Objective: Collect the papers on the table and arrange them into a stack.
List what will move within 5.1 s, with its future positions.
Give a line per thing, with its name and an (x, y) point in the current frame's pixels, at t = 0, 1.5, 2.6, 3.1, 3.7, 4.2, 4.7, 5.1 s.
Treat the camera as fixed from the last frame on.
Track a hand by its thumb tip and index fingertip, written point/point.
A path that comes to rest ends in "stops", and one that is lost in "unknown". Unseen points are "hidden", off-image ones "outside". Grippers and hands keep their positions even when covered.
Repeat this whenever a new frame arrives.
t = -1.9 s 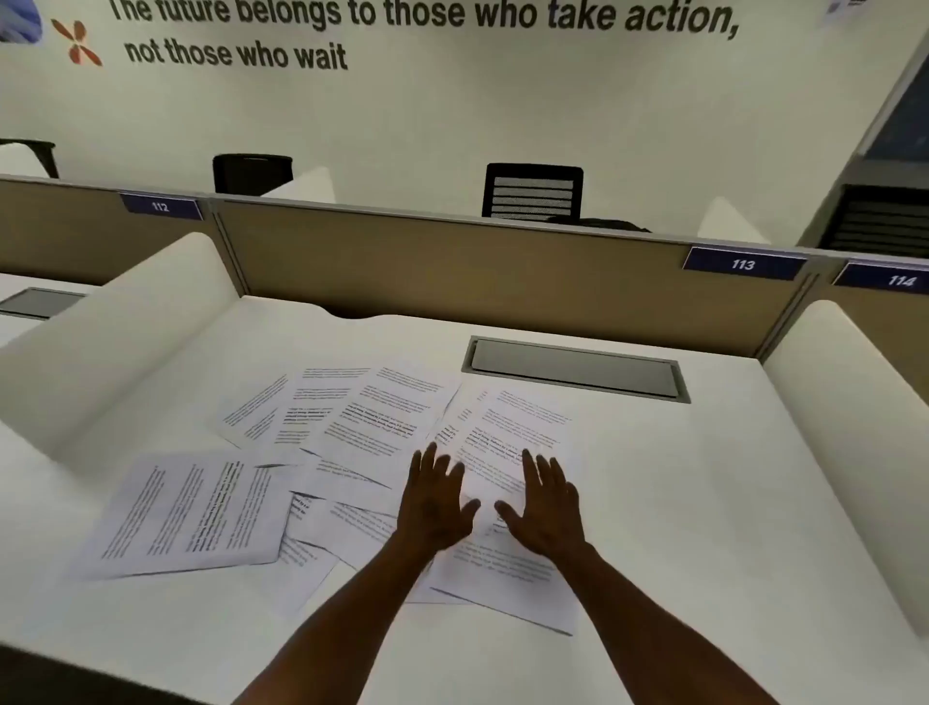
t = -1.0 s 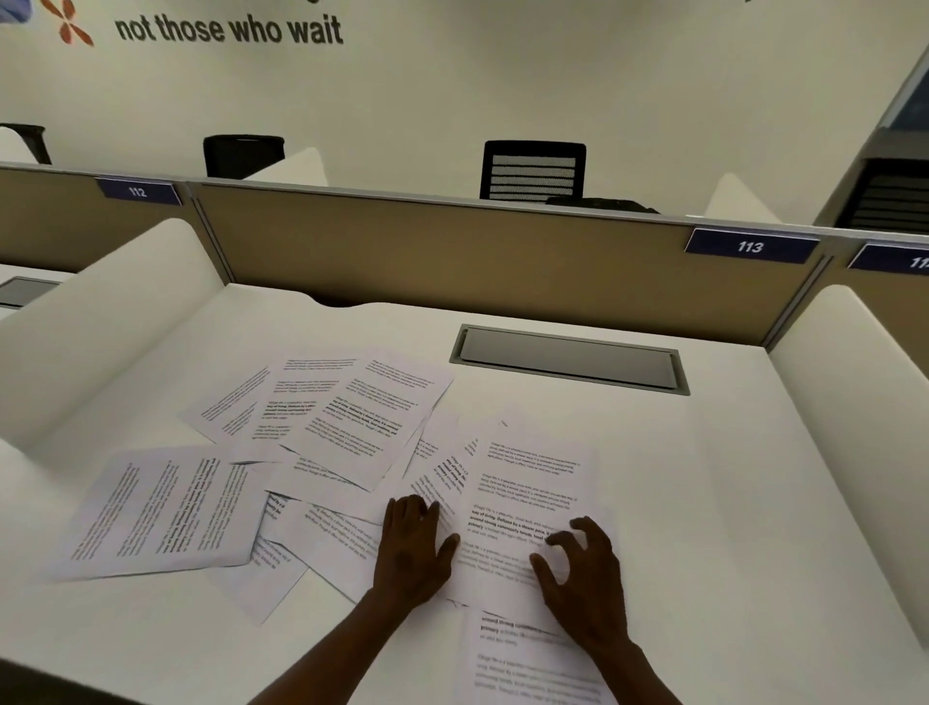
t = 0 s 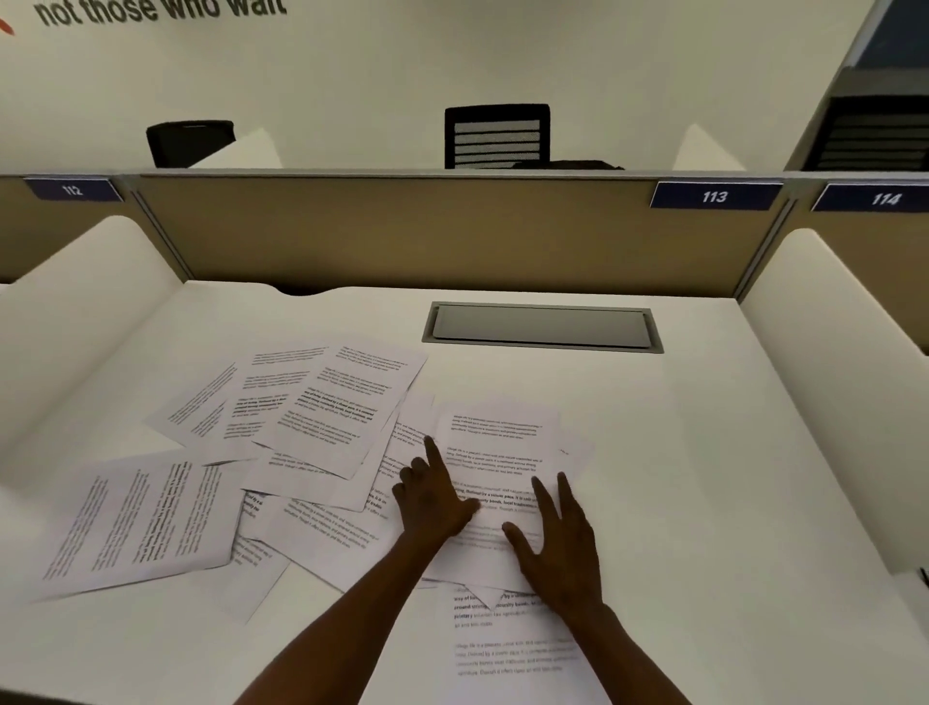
stack of printed papers: (496, 494) (582, 558) (473, 522) (511, 495) (534, 479) (495, 512) (505, 486) (527, 486)
left hand: (484, 498)/(424, 438) (482, 557)/(458, 496) (397, 494)/(384, 475) (421, 577)/(382, 509) (371, 524)/(360, 510) (467, 504)/(455, 487) (408, 522)/(387, 493) (391, 526)/(374, 482)
right hand: (509, 523)/(539, 477) (605, 538)/(627, 497) (499, 493)/(516, 469) (548, 477)/(559, 445) (575, 469)/(591, 437) (517, 476)/(533, 445) (540, 478)/(557, 441) (560, 469)/(573, 435)

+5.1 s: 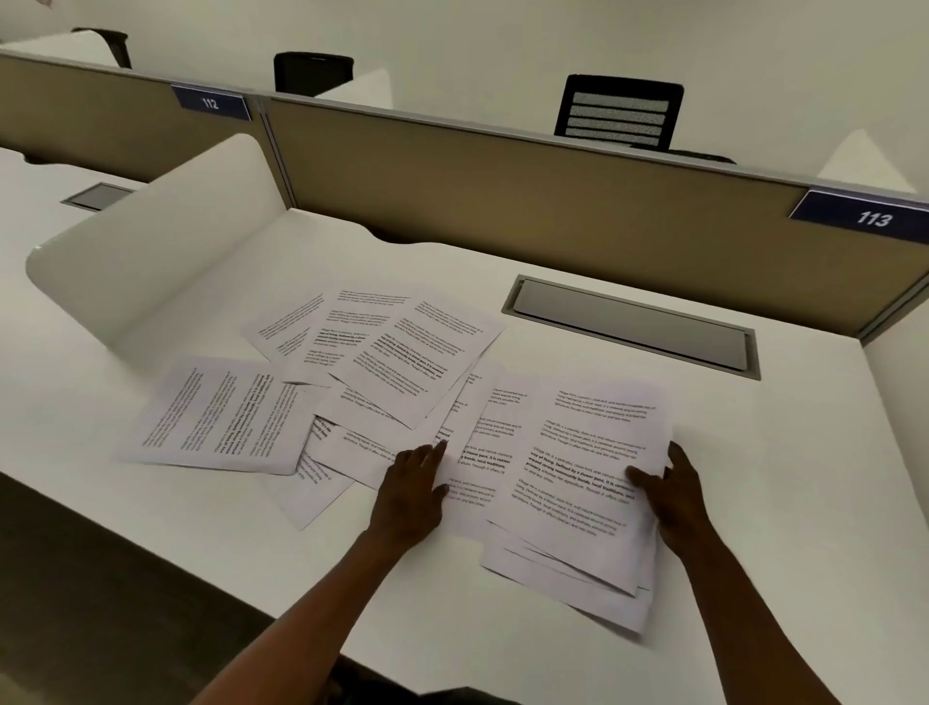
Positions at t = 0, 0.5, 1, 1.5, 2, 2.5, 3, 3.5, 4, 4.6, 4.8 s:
stack of printed papers: (584, 480) (530, 478) (534, 480) (596, 477) (616, 473) stops
bunch of printed sheets: (411, 378) (411, 378) (411, 378) (411, 378) (445, 415) (454, 422) (446, 436) (442, 433) (450, 429) (463, 447) (463, 446)
left hand: (444, 482)/(436, 437) (443, 440)/(437, 402) (538, 513)/(531, 478) (434, 467)/(413, 435) (508, 536)/(497, 476) (500, 494)/(488, 463) (466, 508)/(439, 466) (448, 513)/(449, 454) (503, 528)/(500, 479) (458, 463)/(413, 391) (475, 479)/(422, 406)
right hand: (625, 472)/(645, 442) (569, 467)/(591, 435) (563, 473)/(597, 437) (642, 455)/(662, 420) (661, 448)/(704, 415) (517, 430)/(517, 452) (488, 449)/(508, 422) (487, 459)/(502, 431) (506, 422)/(520, 415) (506, 465)/(513, 439) (508, 458)/(512, 439)

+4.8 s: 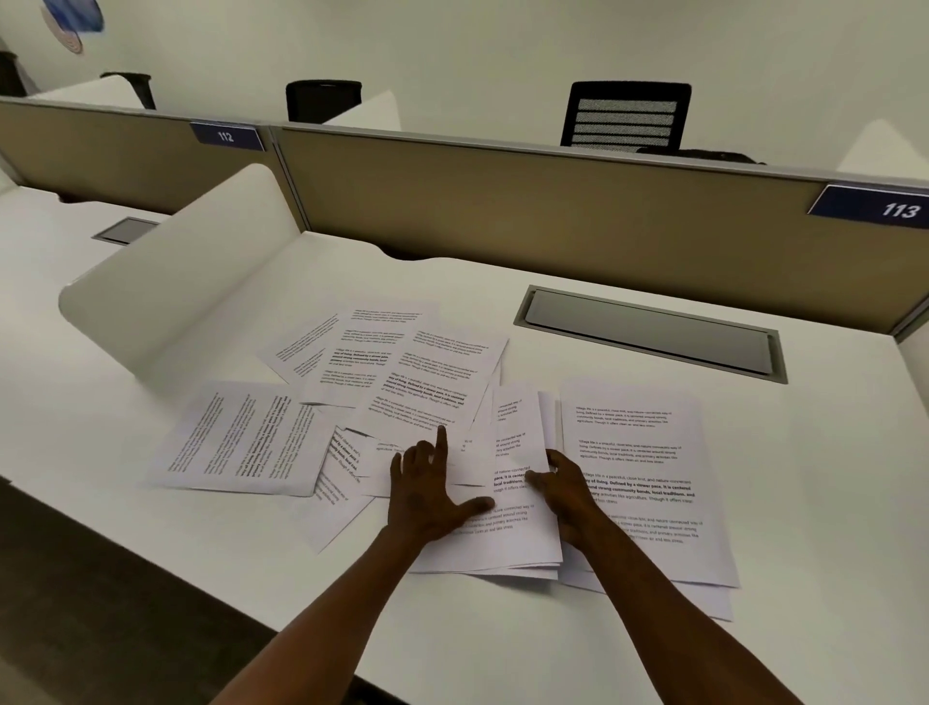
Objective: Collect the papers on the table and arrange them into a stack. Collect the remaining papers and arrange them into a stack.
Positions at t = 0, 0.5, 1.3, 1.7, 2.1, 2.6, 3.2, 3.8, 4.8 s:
stack of printed papers: (643, 484) (643, 484) (643, 484) (643, 484) (643, 484) (643, 484) (632, 485) (604, 448) (604, 448)
bunch of printed sheets: (476, 465) (481, 465) (461, 440) (467, 453) (482, 453) (591, 434) (634, 482) hidden hidden
left hand: (492, 497)/(436, 424) (494, 490)/(453, 436) (470, 482)/(453, 421) (454, 463)/(460, 428) (525, 531)/(505, 473) (533, 434)/(553, 466) (599, 491)/(560, 465) (557, 472)/(532, 446) (313, 506)/(282, 484)
right hand: (524, 474)/(529, 454) (522, 470)/(522, 446) (501, 455)/(491, 440) (524, 448)/(525, 434) (520, 454)/(526, 431) (611, 429)/(596, 399) (666, 482)/(710, 477) (633, 487)/(664, 451) (363, 422)/(380, 386)

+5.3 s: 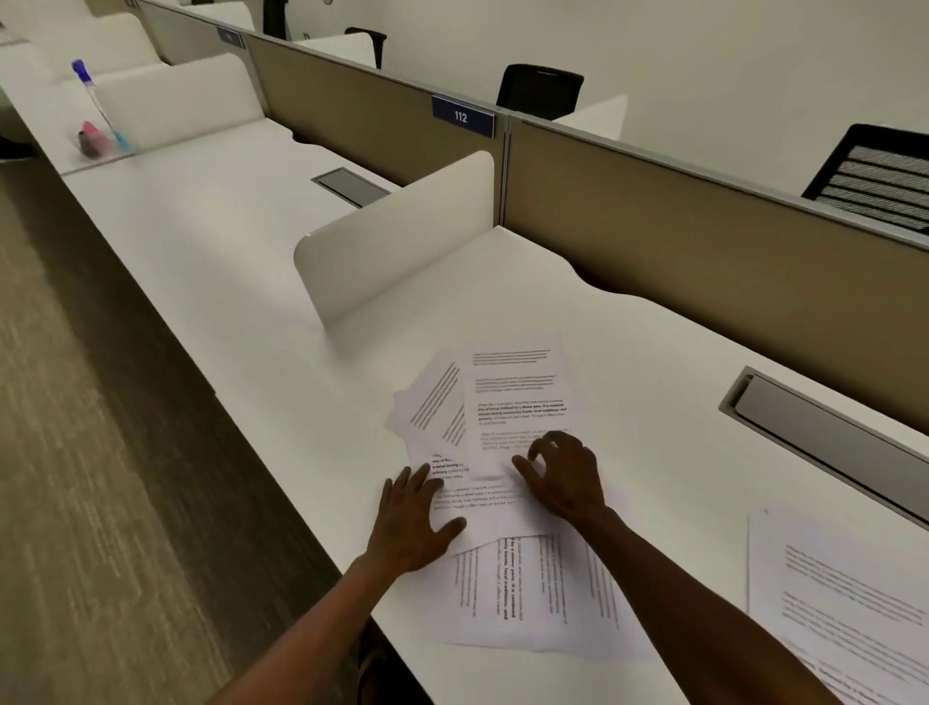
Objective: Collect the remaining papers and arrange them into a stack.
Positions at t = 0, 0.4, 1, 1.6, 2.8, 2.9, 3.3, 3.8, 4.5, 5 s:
stack of printed papers: (493, 443) (489, 425) (467, 431) (479, 428) (577, 543) (587, 544) (634, 584) (679, 565) (602, 607) (611, 568)
left hand: (462, 516)/(440, 476) (455, 446)/(417, 424) (440, 426)/(410, 423) (466, 434)/(455, 415) (533, 476)/(530, 437) (540, 473)/(539, 437) (519, 542)/(525, 478) (499, 524)/(496, 501) (544, 433)/(547, 414) (542, 512)/(526, 474)
right hand: (517, 458)/(532, 458) (521, 445)/(562, 406) (517, 453)/(527, 400) (509, 433)/(536, 395) (624, 538)/(631, 519) (622, 546)/(631, 528) (676, 596)/(704, 575) (718, 575)/(751, 553) (648, 576)/(680, 556) (649, 548)/(674, 537)

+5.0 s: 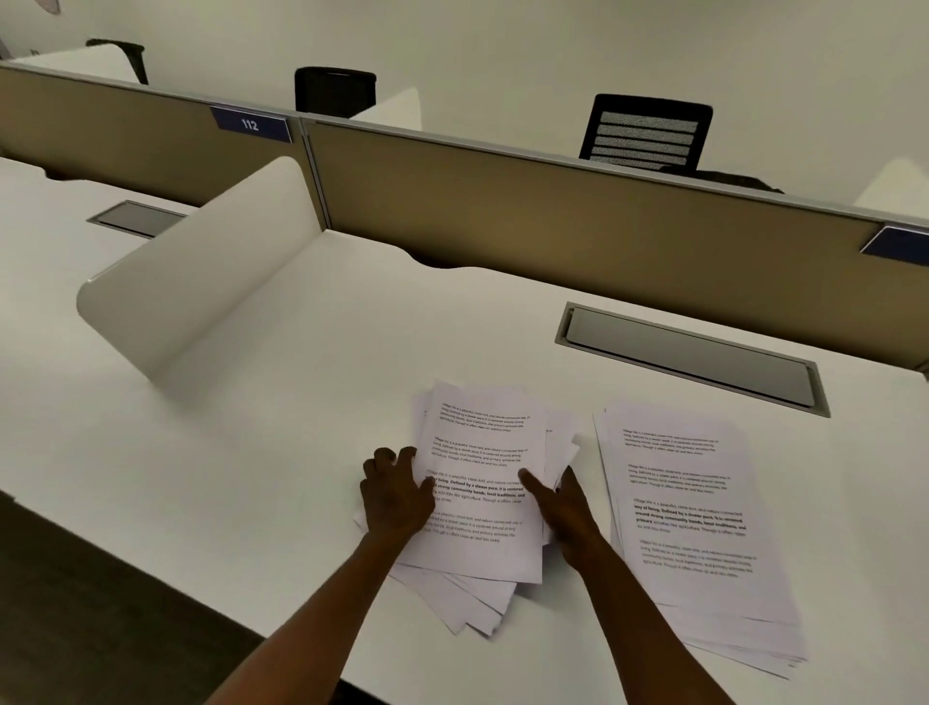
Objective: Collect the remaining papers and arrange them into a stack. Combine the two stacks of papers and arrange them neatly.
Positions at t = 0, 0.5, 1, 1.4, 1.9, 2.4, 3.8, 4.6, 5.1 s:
stack of printed papers: (690, 523) (690, 523) (690, 523) (690, 523) (690, 523) (690, 523) (694, 535) (650, 531) (604, 437)
stack of printed papers: (476, 491) (481, 498) (471, 366) (461, 407) (468, 415) (479, 391) (692, 525) (649, 524) hidden
left hand: (431, 479)/(409, 451) (449, 467)/(435, 457) (407, 392)/(406, 366) (418, 407)/(408, 382) (431, 418)/(416, 390) (437, 417)/(427, 392) (676, 501)/(625, 489) (621, 497)/(617, 473) (549, 440)/(542, 405)
right hand: (521, 470)/(541, 455) (531, 486)/(546, 463) (548, 389)/(556, 359) (523, 419)/(523, 398) (521, 424)/(530, 400) (537, 423)/(532, 409) (740, 532)/(775, 513) (693, 523)/(715, 512) (651, 450)/(645, 432)

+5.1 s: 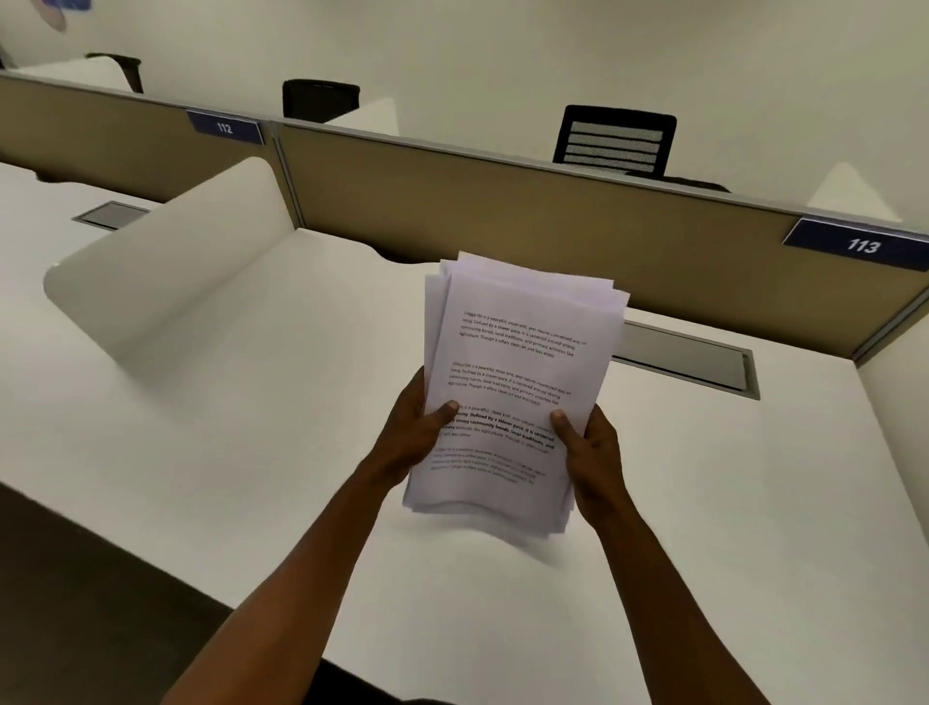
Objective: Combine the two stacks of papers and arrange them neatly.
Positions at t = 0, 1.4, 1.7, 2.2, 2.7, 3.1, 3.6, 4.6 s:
stack of printed papers: (511, 400) (443, 404) (447, 410) (417, 412) (428, 407) (429, 442) (434, 432) (430, 404)
left hand: (460, 402)/(457, 371) (405, 409)/(393, 383) (410, 427)/(401, 392) (401, 350)/(403, 332) (360, 399)/(360, 396) (368, 444)/(364, 437) (365, 446)/(362, 433) (407, 368)/(391, 297)
right hand: (555, 412)/(554, 398) (491, 432)/(494, 415) (491, 438)/(494, 422) (493, 403)/(483, 398) (517, 425)/(520, 399) (512, 452)/(518, 427) (508, 453)/(522, 423) (515, 391)/(504, 377)

